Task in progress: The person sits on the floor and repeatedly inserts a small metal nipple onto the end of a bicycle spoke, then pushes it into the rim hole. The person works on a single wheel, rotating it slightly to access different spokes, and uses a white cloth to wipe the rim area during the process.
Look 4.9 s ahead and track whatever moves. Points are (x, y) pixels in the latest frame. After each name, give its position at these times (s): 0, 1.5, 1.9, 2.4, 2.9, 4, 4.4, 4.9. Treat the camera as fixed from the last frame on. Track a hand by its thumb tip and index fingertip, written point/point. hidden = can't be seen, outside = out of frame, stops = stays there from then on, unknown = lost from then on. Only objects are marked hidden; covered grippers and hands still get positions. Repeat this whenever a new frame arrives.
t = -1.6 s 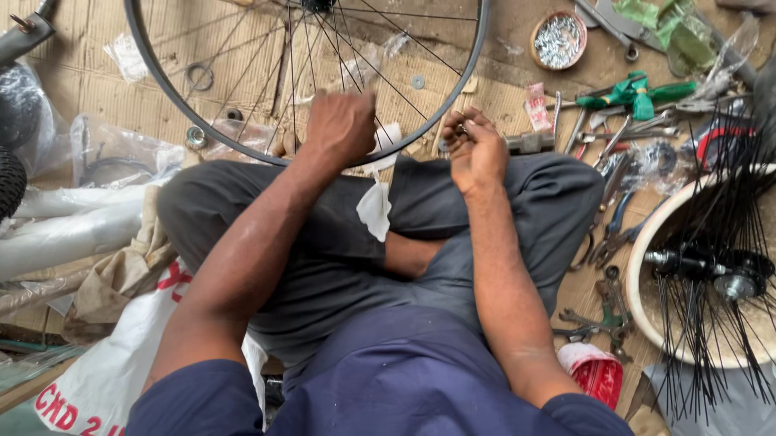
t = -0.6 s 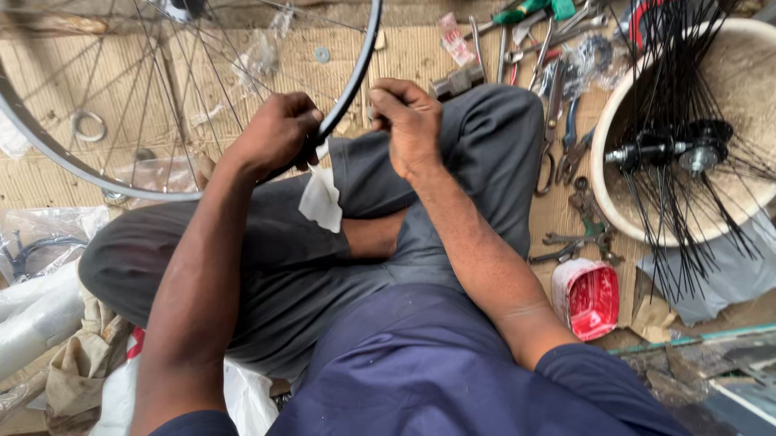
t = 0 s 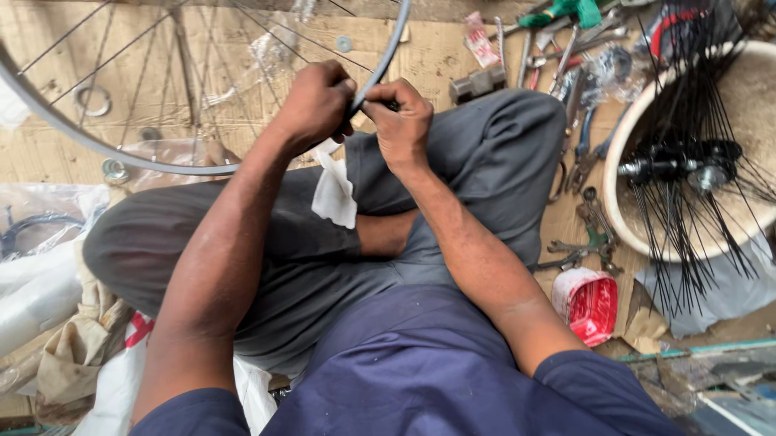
spoked bicycle wheel with grey rim: (194, 36) (212, 10) (222, 9) (225, 27) (229, 38) (219, 21) outside outside
left hand: (352, 81)/(351, 96) (354, 87)/(348, 95) (360, 82)/(348, 95) (354, 84)/(348, 94) (358, 80)/(346, 98) (348, 121)/(339, 126) (287, 121)/(285, 124) outside
right hand: (365, 101)/(369, 99) (363, 100)/(367, 97) (364, 97)/(371, 93) (365, 97)/(370, 93) (365, 97)/(371, 94) (366, 138)/(364, 130) (343, 4)/outside outside

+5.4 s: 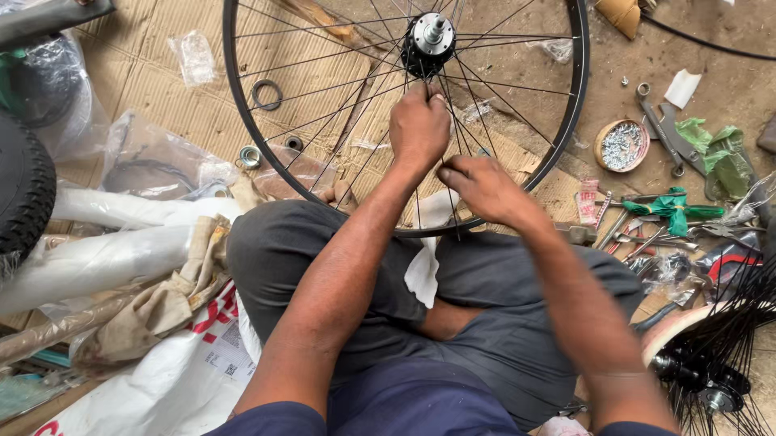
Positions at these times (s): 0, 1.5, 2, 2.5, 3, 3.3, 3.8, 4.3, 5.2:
spoked bicycle wheel with grey rim: (409, 73) (406, 79) (407, 89) (402, 71) (410, 91) (422, 98) (413, 115) (407, 121) (418, 80)
small metal spoke nipples: hidden hidden (498, 252) (487, 235) (478, 223) hidden hidden hidden hidden
left hand: (437, 92)/(437, 91) (445, 96)/(437, 105) (451, 127)/(455, 121) (438, 56)/(451, 59) (460, 139)/(452, 153) (455, 208)/(442, 203) (480, 191)/(469, 190) (483, 191)/(469, 193) (486, 199)/(469, 197)
right hand: (445, 173)/(445, 174) (537, 108)/(514, 108) (500, 242)/(495, 235) (494, 236)/(495, 227) (494, 215)/(494, 215) (501, 215)/(501, 213) (480, 226)/(484, 217) (469, 216)/(477, 218) (474, 214)/(485, 213)

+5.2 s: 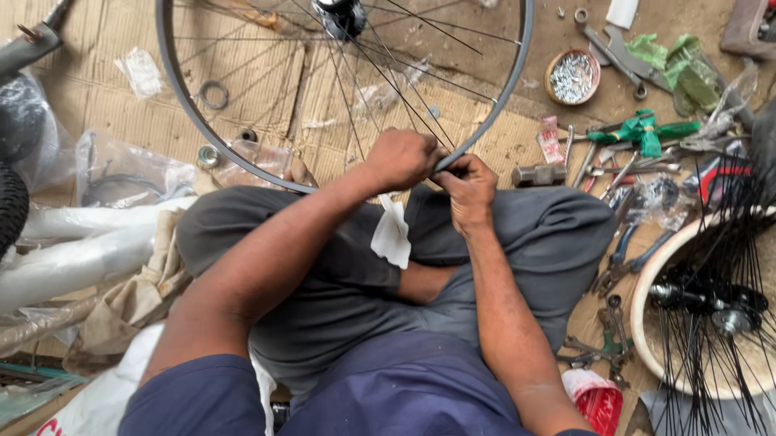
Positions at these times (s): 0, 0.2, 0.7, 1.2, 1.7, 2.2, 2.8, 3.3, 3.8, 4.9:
spoked bicycle wheel with grey rim: (343, 48) (344, 44) (340, 37) (340, 38) (344, 38) (354, 45) (347, 40) (359, 52) (342, 65) (348, 53)
left hand: (442, 153)/(429, 156) (440, 157)/(433, 158) (442, 150)/(423, 159) (433, 158)/(425, 158) (435, 150)/(422, 156) (425, 148)/(421, 134) (437, 154)/(431, 152) (426, 155)/(416, 169) (429, 142)/(425, 154) (431, 150)/(424, 159)
right hand: (437, 173)/(447, 169) (440, 173)/(448, 169) (439, 170)/(445, 167) (439, 171)/(444, 168) (435, 171)/(440, 167) (424, 183)/(429, 179) (406, 203)/(406, 199) (485, 169)/(482, 158) (438, 169)/(442, 165) (428, 168)/(438, 166)

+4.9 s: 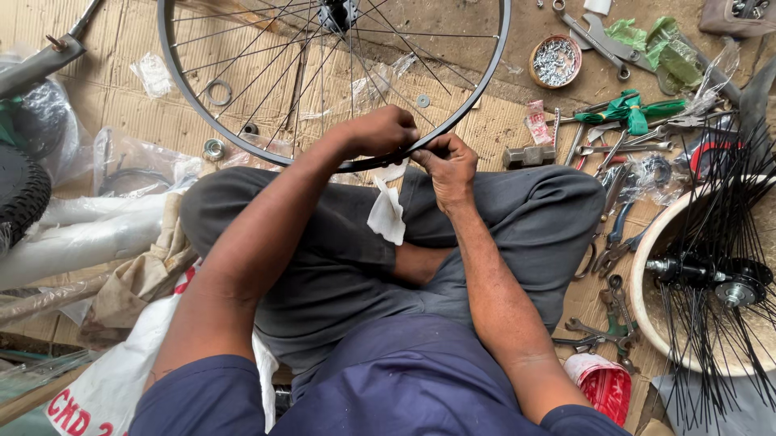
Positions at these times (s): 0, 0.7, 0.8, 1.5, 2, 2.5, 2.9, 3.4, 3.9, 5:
spoked bicycle wheel with grey rim: (333, 42) (328, 33) (330, 31) (328, 27) (329, 40) (330, 43) (334, 39) (335, 42) (338, 35) (310, 16)
left hand: (418, 134)/(413, 144) (412, 140)/(410, 145) (415, 142)/(402, 144) (415, 132)/(403, 136) (412, 136)/(405, 139) (414, 134)/(402, 137) (417, 134)/(402, 140) (417, 134)/(407, 147) (372, 153)/(367, 152) (347, 52)/(337, 59)
right hand: (416, 152)/(426, 149) (415, 154)/(419, 151) (416, 153)/(421, 150) (420, 147)/(423, 146) (420, 149)/(422, 148) (421, 148)/(423, 146) (421, 149)/(424, 149) (420, 151)/(423, 150) (421, 153)/(425, 147) outside

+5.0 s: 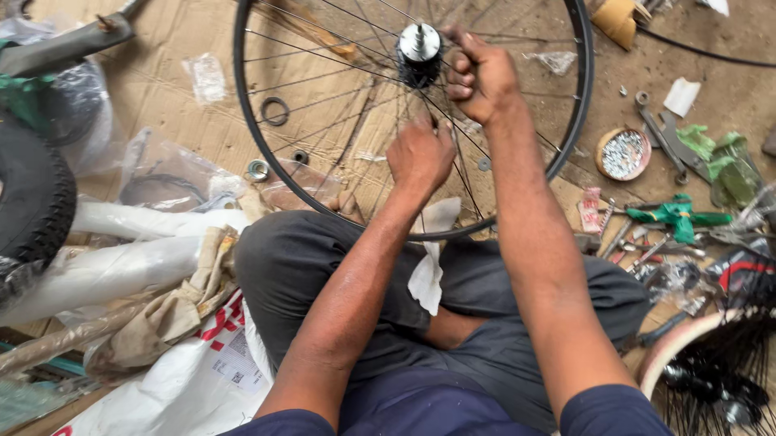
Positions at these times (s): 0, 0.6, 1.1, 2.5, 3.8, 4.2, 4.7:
spoked bicycle wheel with grey rim: (413, 75) (415, 79) (413, 77) (411, 88) (426, 117) (413, 124) (416, 126)
left hand: (445, 124)/(428, 124) (442, 124)/(432, 129) (442, 125)/(433, 131) (450, 125)/(441, 142) (495, 200)/(482, 196) (501, 189)/(492, 192) (506, 196)/(505, 162)
right hand: (468, 37)/(448, 35) (474, 39)/(467, 31) (450, 67)/(445, 86) (523, 86)/(530, 83) (499, 238)/(500, 235) (491, 236)/(491, 231) (502, 233)/(499, 229)

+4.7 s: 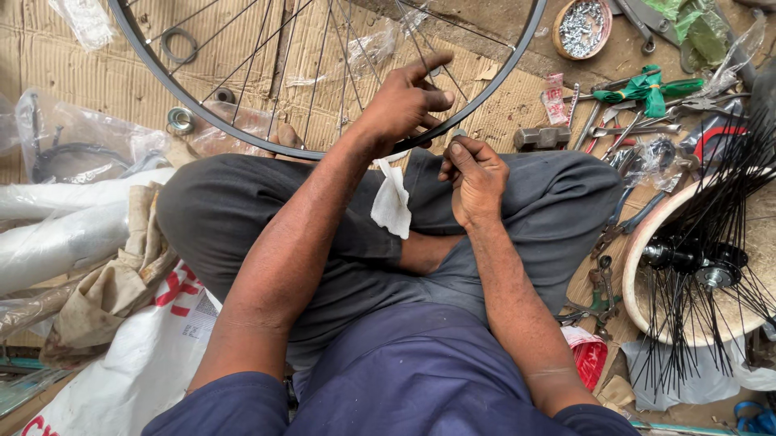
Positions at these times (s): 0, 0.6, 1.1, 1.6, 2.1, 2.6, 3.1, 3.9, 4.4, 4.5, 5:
spoked bicycle wheel with grey rim: (327, 30) (327, 35) (324, 39) (324, 38) (326, 26) (326, 28) (327, 23) (320, 6) outside outside outside
left hand: (448, 97)/(444, 58) (443, 87)/(435, 89) (440, 89)/(431, 89) (439, 89)/(429, 91) (440, 89)/(428, 92) (438, 87)/(426, 91) (440, 92)/(413, 81) (440, 108)/(417, 116) (435, 112)/(424, 109) (442, 104)/(419, 113) (436, 112)/(428, 111)
right hand: (455, 145)/(453, 141) (460, 142)/(459, 138) (443, 135)/(451, 129) (440, 125)/(457, 125) (443, 130)/(446, 124) stops

